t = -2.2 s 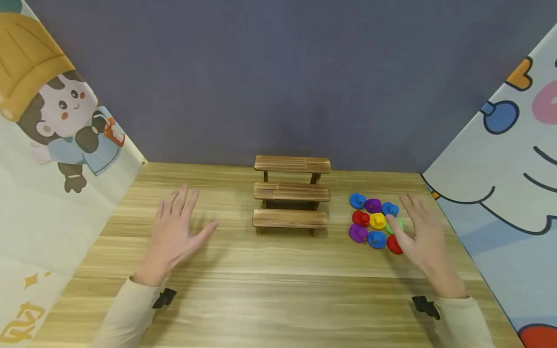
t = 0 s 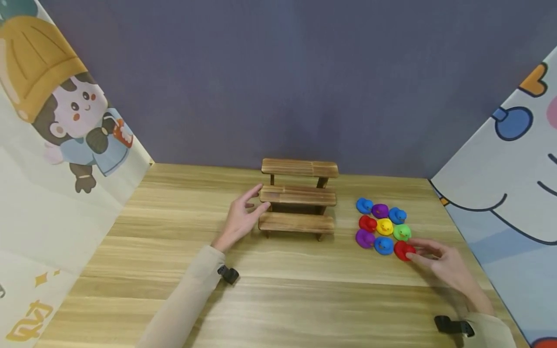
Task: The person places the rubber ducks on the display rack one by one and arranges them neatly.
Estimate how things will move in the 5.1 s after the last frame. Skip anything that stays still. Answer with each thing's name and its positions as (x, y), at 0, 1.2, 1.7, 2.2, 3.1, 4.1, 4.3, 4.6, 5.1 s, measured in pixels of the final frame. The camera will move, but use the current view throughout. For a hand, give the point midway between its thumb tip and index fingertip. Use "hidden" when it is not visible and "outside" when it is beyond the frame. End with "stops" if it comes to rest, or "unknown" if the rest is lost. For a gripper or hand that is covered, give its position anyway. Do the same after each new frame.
red rubber duck: (404, 250) (400, 235) (392, 221) (378, 208) (337, 182) (299, 164) (292, 162) (286, 160) (280, 162)
right hand: (413, 250) (410, 234) (403, 221) (387, 206) (343, 178) (304, 159) (296, 157) (288, 155) (281, 156)

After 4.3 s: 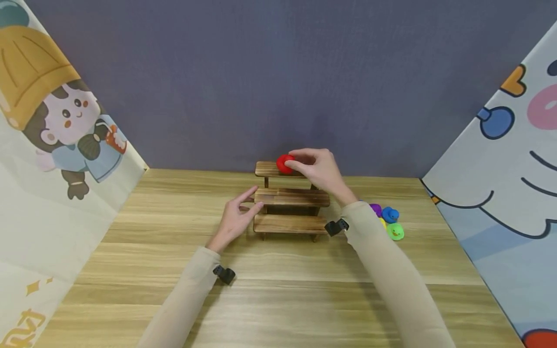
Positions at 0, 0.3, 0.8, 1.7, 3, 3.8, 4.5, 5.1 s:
red rubber duck: (285, 164) (279, 163) (274, 165) stops
right hand: (289, 159) (281, 157) (274, 158) (278, 158) (342, 188) (370, 219) (389, 239) (386, 245)

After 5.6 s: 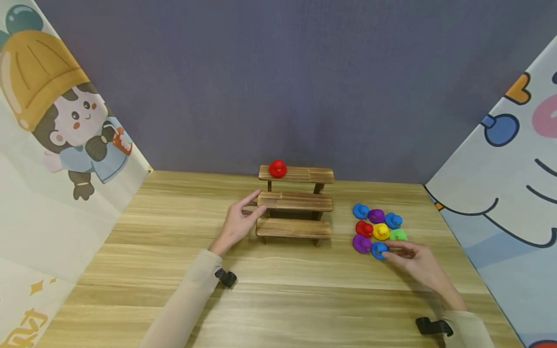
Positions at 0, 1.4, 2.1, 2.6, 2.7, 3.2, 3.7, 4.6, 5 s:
blue rubber duck: (379, 250) (378, 233) (362, 210) (347, 192) (344, 188) (329, 175) (311, 170) (299, 170) (299, 170)
right hand: (388, 251) (388, 233) (371, 211) (356, 190) (353, 187) (336, 172) (318, 165) (303, 164) (302, 164)

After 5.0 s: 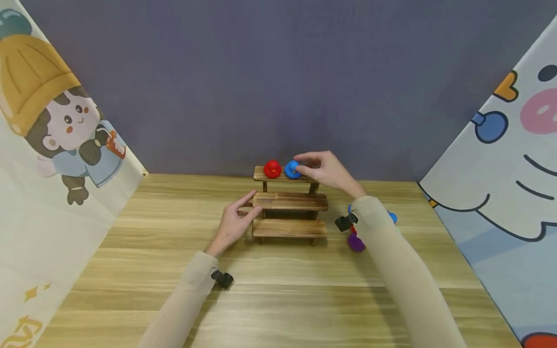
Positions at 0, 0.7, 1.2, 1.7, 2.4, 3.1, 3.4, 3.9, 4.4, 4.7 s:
purple rubber duck: (356, 243) (356, 243) (356, 243) (356, 243) (356, 243) (358, 242) (358, 241) (359, 232) (356, 217) (353, 207)
right hand: (297, 164) (328, 169) (351, 193) (360, 227) (366, 239) (366, 243) (366, 242) (367, 233) (365, 217) (361, 206)

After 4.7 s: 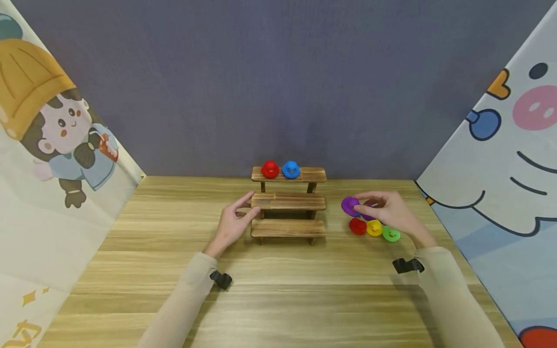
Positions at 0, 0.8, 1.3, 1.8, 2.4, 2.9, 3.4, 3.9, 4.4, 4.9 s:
purple rubber duck: (351, 206) (339, 186) (328, 175) (318, 171) (311, 170) stops
right hand: (359, 205) (347, 185) (336, 173) (323, 166) (317, 166) (315, 166) (323, 168) (340, 180) (357, 193) (381, 207)

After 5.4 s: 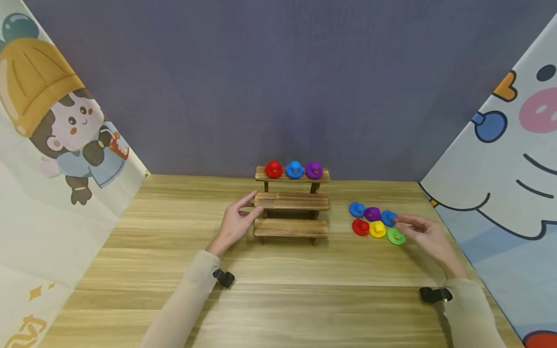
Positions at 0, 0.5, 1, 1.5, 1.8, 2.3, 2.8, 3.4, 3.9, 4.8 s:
green rubber duck: (396, 236) (396, 236) (397, 236) (399, 234) (399, 228) (390, 221) (372, 211) (345, 199) (324, 196) (288, 196)
right hand: (401, 221) (409, 228) (403, 234) (407, 233) (408, 225) (399, 217) (381, 207) (353, 197) (331, 194) (291, 192)

